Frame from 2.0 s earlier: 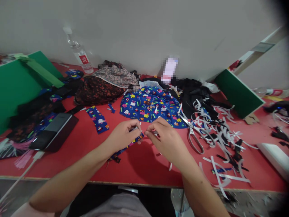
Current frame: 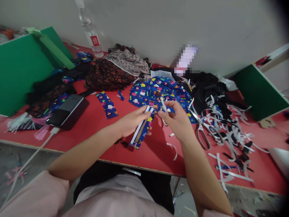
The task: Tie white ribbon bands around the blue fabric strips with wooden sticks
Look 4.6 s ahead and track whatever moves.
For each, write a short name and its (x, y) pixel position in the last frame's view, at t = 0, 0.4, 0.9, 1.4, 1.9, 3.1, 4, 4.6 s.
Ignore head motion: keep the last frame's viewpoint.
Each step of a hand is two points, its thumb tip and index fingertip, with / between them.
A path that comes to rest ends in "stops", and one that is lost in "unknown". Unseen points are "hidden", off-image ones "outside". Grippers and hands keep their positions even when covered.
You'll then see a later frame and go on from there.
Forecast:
blue patterned fabric strip with wooden stick: (143, 127) (151, 116) (157, 103) (147, 102) (142, 112) (148, 111) (153, 115) (149, 112)
thin roll of white tape: (166, 118) (171, 116) (173, 116) (161, 124) (142, 136) (146, 136) (162, 146) (170, 151)
left hand: (152, 112)/(156, 109) (150, 107)/(156, 108) (149, 108)/(146, 92) (139, 98)/(141, 87) (140, 103)/(145, 95) (146, 110)/(151, 99) (152, 125)/(157, 106) (143, 104)/(144, 93)
right hand: (160, 112)/(163, 105) (168, 107)/(174, 102) (176, 103)/(182, 101) unknown

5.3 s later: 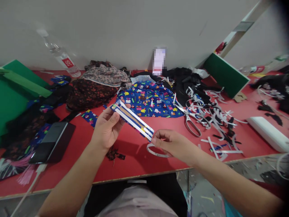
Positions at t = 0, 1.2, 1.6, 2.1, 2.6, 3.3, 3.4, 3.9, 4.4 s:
blue patterned fabric strip with wooden stick: (133, 122) (135, 119) (133, 117) (134, 111) (138, 136) (138, 140) (138, 140) (117, 128) (129, 138)
thin roll of white tape: (158, 150) (155, 147) (151, 144) (153, 138) (154, 139) (154, 141) (156, 141) (160, 128) (152, 124)
left hand: (120, 112)/(122, 103) (113, 108)/(122, 109) (130, 116)/(132, 122) (147, 138)/(139, 149) (142, 141)/(146, 132) (140, 143)/(138, 146) (140, 143)/(138, 146) (129, 130)/(128, 131) (136, 127)/(134, 113)
right hand: (151, 140)/(154, 145) (151, 135)/(153, 138) (146, 135)/(148, 138) (148, 129)/(151, 132) (150, 141)/(148, 141) (155, 143)/(147, 135) (157, 143)/(149, 136) (164, 135)/(158, 130) (145, 118)/(143, 119)

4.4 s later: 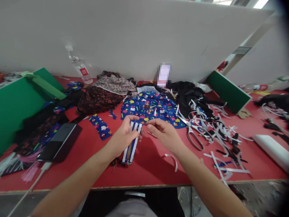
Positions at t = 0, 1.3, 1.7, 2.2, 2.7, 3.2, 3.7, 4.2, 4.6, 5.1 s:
blue patterned fabric strip with wooden stick: (132, 143) (141, 130) stops
thin roll of white tape: (155, 133) hidden (159, 128) stops
left hand: (139, 134)/(139, 120) (142, 134)/(146, 126) (141, 138)/(147, 128) (142, 138)/(147, 129) (143, 136)/(148, 128) stops

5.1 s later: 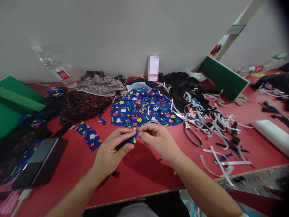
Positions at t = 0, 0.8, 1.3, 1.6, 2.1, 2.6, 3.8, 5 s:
blue patterned fabric strip with wooden stick: (129, 140) (131, 141) (131, 139) (124, 149) (104, 134) (73, 128) (93, 138) (92, 139)
white tape backing strip: hidden hidden hidden (135, 134) (123, 136) (122, 143) (112, 173) (112, 173)
left hand: (132, 145)/(137, 133) (134, 146)/(138, 134) (133, 144)/(136, 133) (124, 132)/(130, 129) (88, 116)/(97, 110) (42, 115)/(52, 105) (72, 120)/(86, 116) (73, 120)/(84, 119)
right hand: (139, 133)/(138, 135) (140, 133)/(139, 135) (141, 135)/(140, 137) (140, 135)/(141, 137) (135, 140)/(136, 142) (140, 138)/(140, 141) (111, 146)/(118, 146) (119, 143)/(118, 143)

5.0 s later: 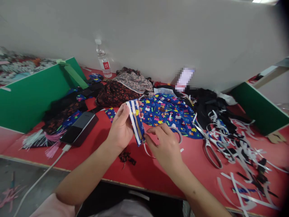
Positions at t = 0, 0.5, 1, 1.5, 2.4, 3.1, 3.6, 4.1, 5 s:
blue patterned fabric strip with wooden stick: (136, 122) (137, 124) (137, 126) (137, 126) (136, 126) (136, 126) (135, 126) (135, 128) (149, 139)
left hand: (129, 103)/(134, 105) (130, 102)/(136, 105) (129, 105)/(137, 106) (129, 103)/(139, 105) (128, 104)/(138, 105) (128, 104)/(138, 104) (125, 103)/(136, 104) (125, 111)/(134, 109) (146, 142)/(148, 129)
right hand: (148, 134)/(147, 134) (150, 136)/(146, 139) (149, 143)/(145, 144) (151, 149)/(144, 149) (146, 138)/(144, 136) (149, 142)/(148, 143) (150, 144)/(153, 149) (147, 146)/(150, 154) (145, 146)/(152, 154)

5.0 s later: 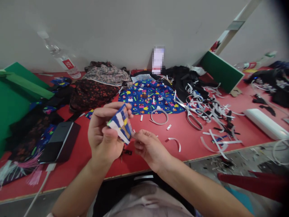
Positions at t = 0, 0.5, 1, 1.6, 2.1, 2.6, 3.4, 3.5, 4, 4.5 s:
blue patterned fabric strip with wooden stick: (121, 125) (113, 119) (120, 119) (129, 126) (125, 123) (128, 115) (128, 119) (128, 118) (131, 113) (125, 122)
left hand: (114, 128)/(119, 116) (91, 99)/(106, 94) (100, 100)/(111, 94) (120, 104)/(125, 104) (125, 112)/(125, 109) (129, 116)/(132, 110) (128, 113)/(129, 109) (128, 114)/(129, 109) (130, 116)/(131, 111) (118, 104)/(121, 106)
right hand: (132, 134)/(141, 139) (134, 137)/(137, 137) (141, 138)/(137, 138) (142, 114)/(139, 114) (133, 107)/(132, 109) (137, 108)/(137, 108) (133, 109)/(133, 106) (133, 109)/(134, 106) (134, 112)/(133, 106) (130, 107)/(127, 110)

